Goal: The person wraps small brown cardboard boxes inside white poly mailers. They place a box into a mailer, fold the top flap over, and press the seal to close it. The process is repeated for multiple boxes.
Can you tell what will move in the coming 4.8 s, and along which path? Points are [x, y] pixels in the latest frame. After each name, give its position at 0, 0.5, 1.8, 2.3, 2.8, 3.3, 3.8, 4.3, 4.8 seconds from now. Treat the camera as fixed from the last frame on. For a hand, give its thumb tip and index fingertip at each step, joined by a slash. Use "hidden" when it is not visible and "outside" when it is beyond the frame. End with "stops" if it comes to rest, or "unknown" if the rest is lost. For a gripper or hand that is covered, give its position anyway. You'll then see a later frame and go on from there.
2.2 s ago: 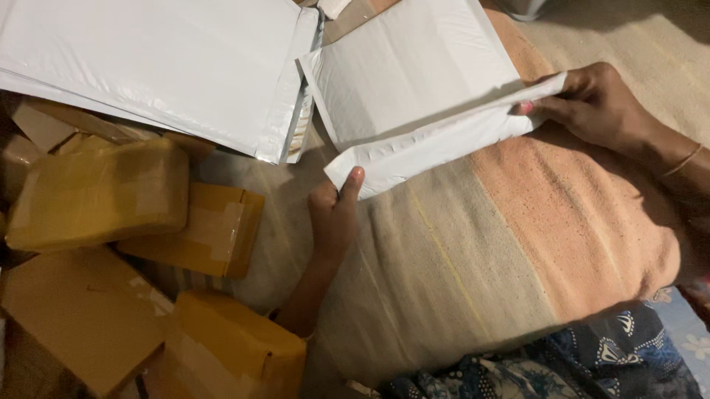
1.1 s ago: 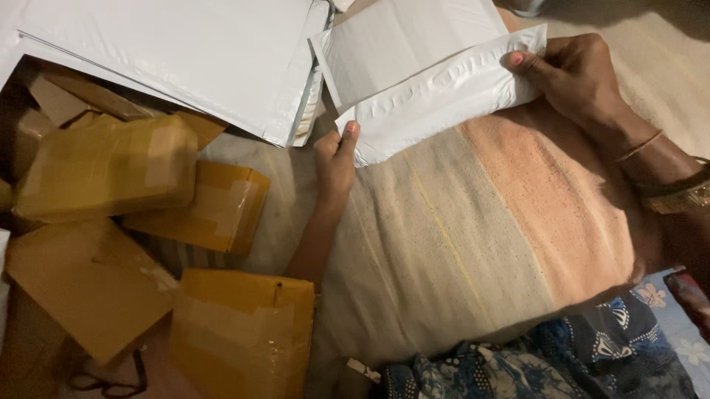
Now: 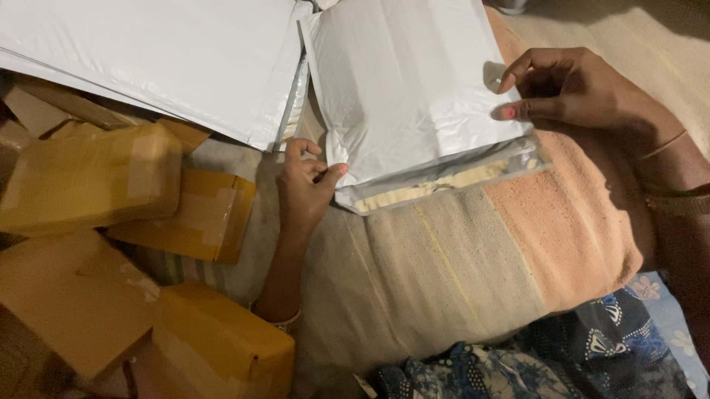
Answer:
white poly mailer: [413, 94] [407, 86] [411, 86] [406, 75] [406, 76] [417, 66] [425, 89] [413, 91] [410, 89]
shiny adhesive backing strip: [449, 183] [448, 183] [456, 183] hidden hidden hidden [475, 173] [430, 189] [400, 195]
taped brown cardboard box: [222, 346] [222, 346] [222, 346] [222, 346] [222, 346] [222, 346] [222, 346] [222, 346] [272, 341]
left hand: [344, 164]/[317, 150] [336, 144]/[387, 130] [369, 174]/[377, 160] [346, 141]/[332, 174] [354, 133]/[348, 156] [344, 124]/[351, 140] [350, 156]/[330, 167] [331, 161]/[309, 149] [504, 170]/[498, 146]
right hand: [511, 116]/[505, 96] [461, 149]/[437, 142] [498, 145]/[482, 133] [494, 87]/[488, 86] [485, 89]/[495, 84] [513, 53]/[507, 61] [539, 90]/[539, 77] [528, 113]/[532, 86] [514, 130]/[517, 112]

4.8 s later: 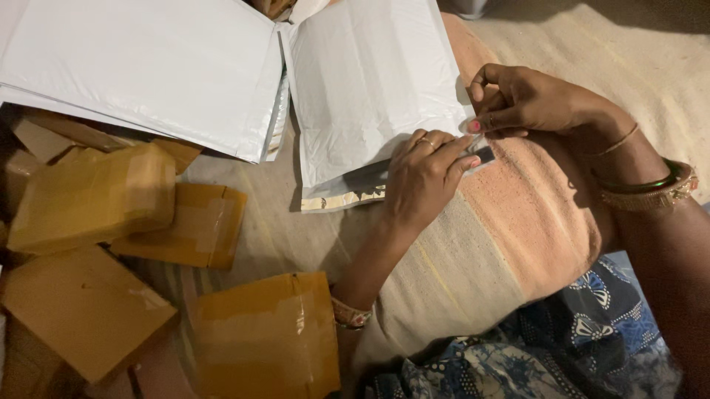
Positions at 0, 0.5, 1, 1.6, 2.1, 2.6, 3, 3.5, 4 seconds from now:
white poly mailer: [379, 94] [380, 98] [379, 100] [382, 99] [388, 96] [395, 101] [387, 103] [393, 106] [394, 103]
shiny adhesive backing strip: [377, 193] [380, 193] [381, 195] [340, 209] [278, 237] [204, 308] stops
taped brown cardboard box: [266, 338] [269, 335] [270, 335] [163, 375] hidden hidden hidden hidden hidden
left hand: [472, 162]/[465, 141] [478, 165]/[481, 146] [474, 164]/[479, 159] [300, 241]/[296, 237] [215, 271]/[206, 272] [184, 286]/[162, 310] [306, 198]/[308, 166] [322, 196]/[325, 185] [318, 197]/[320, 192]
right hand: [479, 124]/[481, 108] [478, 125]/[483, 111] [477, 128]/[487, 113] [482, 127]/[494, 112] [489, 123]/[503, 113] [508, 122]/[500, 117] [542, 179]/[536, 146] [537, 176]/[531, 160] [534, 186]/[526, 159]

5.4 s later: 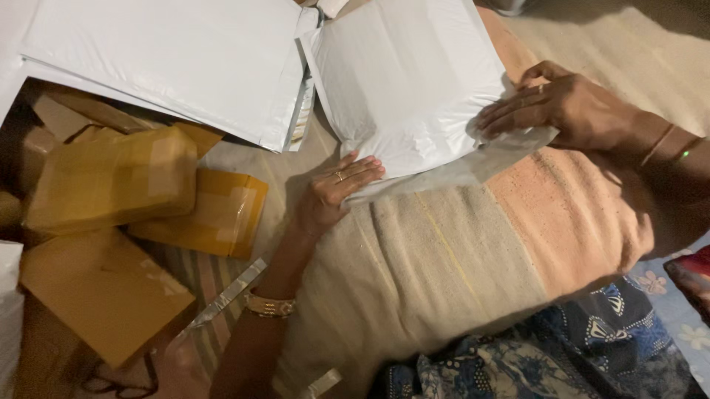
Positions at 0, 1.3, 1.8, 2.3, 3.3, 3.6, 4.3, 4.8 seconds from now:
left hand: [372, 179]/[382, 169] [341, 152]/[331, 186] [347, 154]/[341, 177] [352, 155]/[350, 171] [350, 156]/[347, 169] [355, 156]/[341, 163] [343, 148]/[342, 166] [355, 143]/[345, 168]
right hand: [516, 147]/[489, 135] [500, 79]/[504, 73] [496, 81]/[503, 78] [490, 88]/[504, 82] [490, 77]/[504, 74] [490, 78]/[503, 76] [493, 78]/[507, 73] [507, 60]/[505, 70]

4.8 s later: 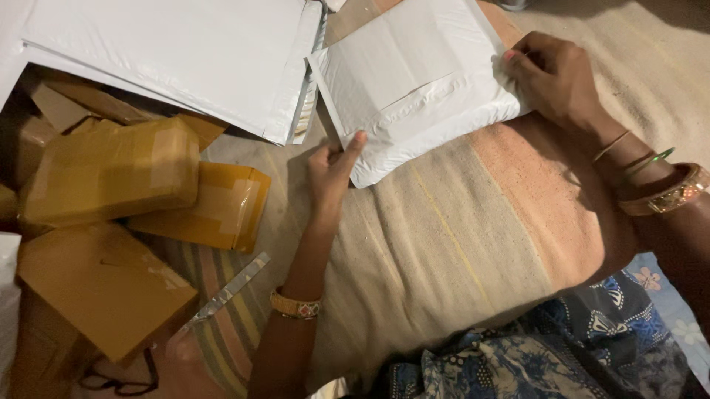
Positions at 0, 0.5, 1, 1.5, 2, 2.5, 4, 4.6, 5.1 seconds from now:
left hand: [360, 137]/[349, 162] [338, 134]/[348, 168] [359, 141]/[337, 107] [441, 166]/[404, 108] [385, 155]/[346, 140] [360, 134]/[356, 159] [348, 155]/[354, 176] [332, 143]/[327, 139] [442, 174]/[397, 123]
right hand: [511, 54]/[509, 64] [494, 66]/[502, 79] [485, 99]/[482, 67] [422, 149]/[429, 92] [498, 87]/[490, 95] [484, 71]/[492, 82] [507, 80]/[514, 95] [520, 62]/[516, 60] [438, 156]/[429, 105]

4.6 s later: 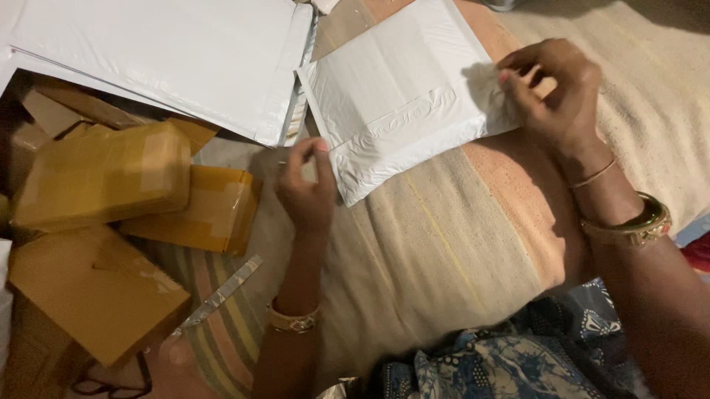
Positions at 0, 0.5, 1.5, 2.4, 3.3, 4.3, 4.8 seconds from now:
left hand: [322, 145]/[318, 141] [432, 175]/[387, 125] [342, 150]/[342, 159] [339, 148]/[341, 165] [339, 145]/[333, 179] [434, 183]/[371, 138] [344, 158]/[327, 155]
right hand: [507, 62]/[503, 60] [426, 157]/[418, 106] [478, 77]/[486, 90] [477, 74]/[485, 92] [484, 75]/[497, 95] [459, 135]/[473, 87] [556, 40]/[523, 59]

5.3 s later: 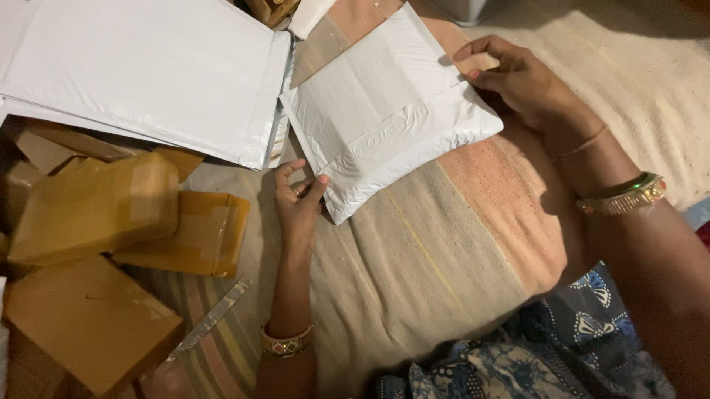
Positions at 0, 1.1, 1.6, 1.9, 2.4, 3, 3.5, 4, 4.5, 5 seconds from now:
white poly mailer: [386, 114] [385, 115] [384, 113] [374, 108] [380, 113] [381, 113] [385, 111] [373, 104] [383, 108] [382, 107]
left hand: [326, 176]/[306, 162] [318, 175]/[309, 175] [426, 206]/[381, 149] [393, 189]/[351, 152] [348, 193]/[348, 198] [341, 190]/[343, 203] [430, 191]/[383, 139] [384, 183]/[342, 163] [328, 158]/[329, 179] [323, 164]/[321, 184]
right hand: [468, 69]/[454, 63] [475, 79]/[484, 70] [392, 200]/[378, 156] [422, 154]/[439, 96] [459, 107]/[474, 127] [474, 94]/[484, 109] [401, 182]/[388, 131] [440, 117]/[449, 97] [460, 74]/[465, 87] [459, 71]/[471, 96]

